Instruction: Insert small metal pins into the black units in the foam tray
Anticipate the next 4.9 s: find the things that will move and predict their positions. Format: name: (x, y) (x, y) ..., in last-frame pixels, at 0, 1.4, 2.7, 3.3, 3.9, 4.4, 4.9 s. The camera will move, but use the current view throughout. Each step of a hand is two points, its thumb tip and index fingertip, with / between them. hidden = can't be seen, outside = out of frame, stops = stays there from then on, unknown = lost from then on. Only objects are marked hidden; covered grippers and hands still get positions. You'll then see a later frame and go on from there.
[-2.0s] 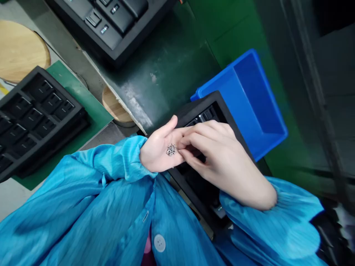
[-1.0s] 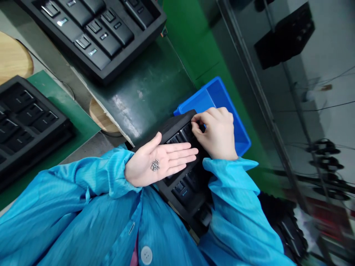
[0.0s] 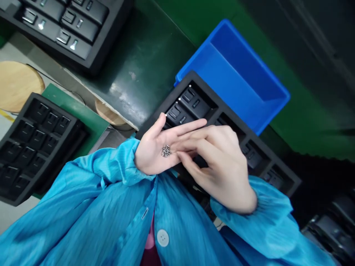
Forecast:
bunch of small metal pins: (165, 151) (171, 156) (158, 139) (157, 139) (158, 144) (169, 162) (171, 166)
small metal pin: hidden (215, 162) (185, 165) hidden hidden hidden hidden
left hand: (163, 116)/(204, 123) (176, 120)/(207, 126) (151, 109)/(184, 96) (155, 105)/(187, 101) (157, 109)/(198, 104) (175, 128)/(214, 132) (179, 139)/(206, 143)
right hand: (180, 149)/(179, 152) (219, 161)/(222, 167) (192, 169)/(189, 168) (193, 166)/(192, 167) (203, 158)/(211, 162) (180, 154)/(178, 157) (180, 159)/(178, 161)

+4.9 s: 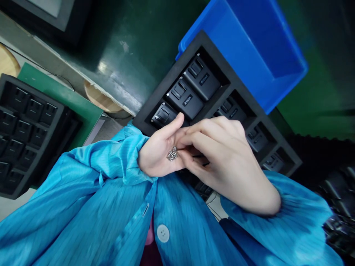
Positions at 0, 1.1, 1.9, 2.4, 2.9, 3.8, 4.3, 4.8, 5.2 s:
bunch of small metal pins: (172, 154) (153, 130) (152, 128) (149, 127) (146, 123) (175, 143) (179, 147) (180, 147) (179, 143)
left hand: (181, 123)/(215, 126) (153, 88)/(192, 85) (144, 87)/(180, 82) (145, 81)/(176, 80) (147, 71)/(175, 74) (177, 93)/(219, 102) (184, 100)/(227, 110) (183, 103)/(224, 113) (178, 108)/(218, 113)

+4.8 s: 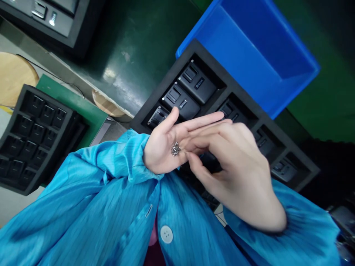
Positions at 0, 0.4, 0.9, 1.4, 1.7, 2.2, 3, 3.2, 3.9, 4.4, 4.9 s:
bunch of small metal pins: (176, 149) (176, 145) (172, 141) (168, 136) (154, 118) (153, 118) hidden hidden hidden (164, 114) (177, 128)
small metal pin: hidden hidden hidden (213, 146) (207, 138) (197, 136) (210, 150) (215, 152) (200, 137) hidden hidden
left hand: (176, 107)/(220, 116) (174, 112)/(214, 116) (179, 111)/(217, 116) (162, 96)/(209, 96) (142, 80)/(187, 66) (146, 77)/(188, 72) (241, 147)/(204, 151) (241, 154)/(207, 152) (181, 62)/(198, 92) (171, 66)/(190, 92) (178, 87)/(235, 84)
right hand: (187, 148)/(187, 153) (180, 151)/(182, 159) (181, 149)/(181, 157) (212, 146)/(212, 147) (212, 137)/(213, 142) (203, 138)/(202, 145) (218, 150)/(210, 154) (223, 150)/(219, 158) (208, 136)/(202, 139) (202, 140)/(196, 138) (220, 143)/(214, 136)

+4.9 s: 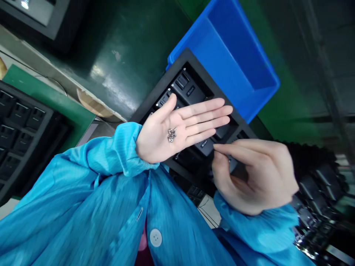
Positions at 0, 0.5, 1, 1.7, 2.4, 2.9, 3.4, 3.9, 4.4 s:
bunch of small metal pins: (171, 135) (171, 137) (172, 137) (172, 137) (171, 138) (171, 138) (166, 132) stops
small metal pin: hidden hidden hidden hidden hidden hidden (219, 135) (203, 127) hidden
left hand: (172, 94)/(224, 97) (175, 97)/(213, 104) (176, 103)/(206, 102) (178, 102)/(210, 104) (175, 104)/(215, 106) (176, 103)/(209, 107) (165, 92)/(203, 88) (160, 91)/(193, 89) (162, 95)/(203, 93)
right hand: (211, 150)/(207, 145) (177, 130)/(177, 135) (178, 129)/(177, 133) (179, 128)/(179, 135) (175, 129)/(176, 135) (176, 131)/(178, 139) (221, 135)/(221, 141) (206, 124)/(204, 127) (207, 133)/(203, 129)

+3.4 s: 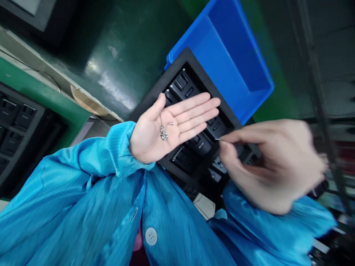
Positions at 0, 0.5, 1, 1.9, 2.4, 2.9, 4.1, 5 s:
small metal pin: (217, 139) (200, 128) hidden hidden hidden hidden hidden hidden
small metal pin: (170, 123) (168, 121) (171, 124) (171, 129) (211, 123) hidden hidden hidden
left hand: (164, 93)/(202, 90) (159, 91)/(192, 90) (161, 96)/(202, 94) (168, 99)/(202, 100) (161, 93)/(197, 96) (160, 93)/(195, 94) (162, 101)/(199, 98) (157, 88)/(207, 93)
right hand: (220, 138)/(219, 144) (204, 125)/(201, 129) (205, 135)/(200, 131) (177, 126)/(178, 129) (220, 122)/(219, 123) (207, 121)/(203, 125) (171, 126)/(167, 130) (222, 106)/(220, 109)

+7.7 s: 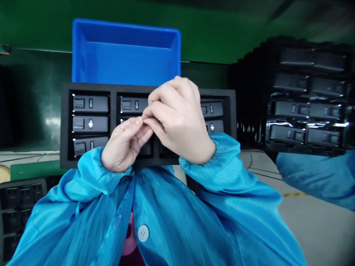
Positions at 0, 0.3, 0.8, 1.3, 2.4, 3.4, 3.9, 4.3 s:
bunch of small metal pins: hidden hidden hidden hidden (116, 142) (120, 144) (118, 144) (122, 153)
small metal pin: hidden hidden hidden (162, 141) (166, 152) (165, 141) hidden hidden
left hand: (143, 117)/(145, 118) (152, 125)/(156, 126) (160, 136)/(167, 141) (166, 137)/(160, 145) (115, 111)/(129, 110) (117, 111)/(133, 112) (113, 111)/(133, 111) (113, 116)/(141, 119)
right hand: (147, 112)/(145, 119) (150, 120)/(159, 128) (157, 134)/(169, 139) (164, 134)/(169, 139) (167, 150)/(167, 155) (168, 136)/(169, 139) (166, 141)/(165, 143) (172, 146)/(163, 143)

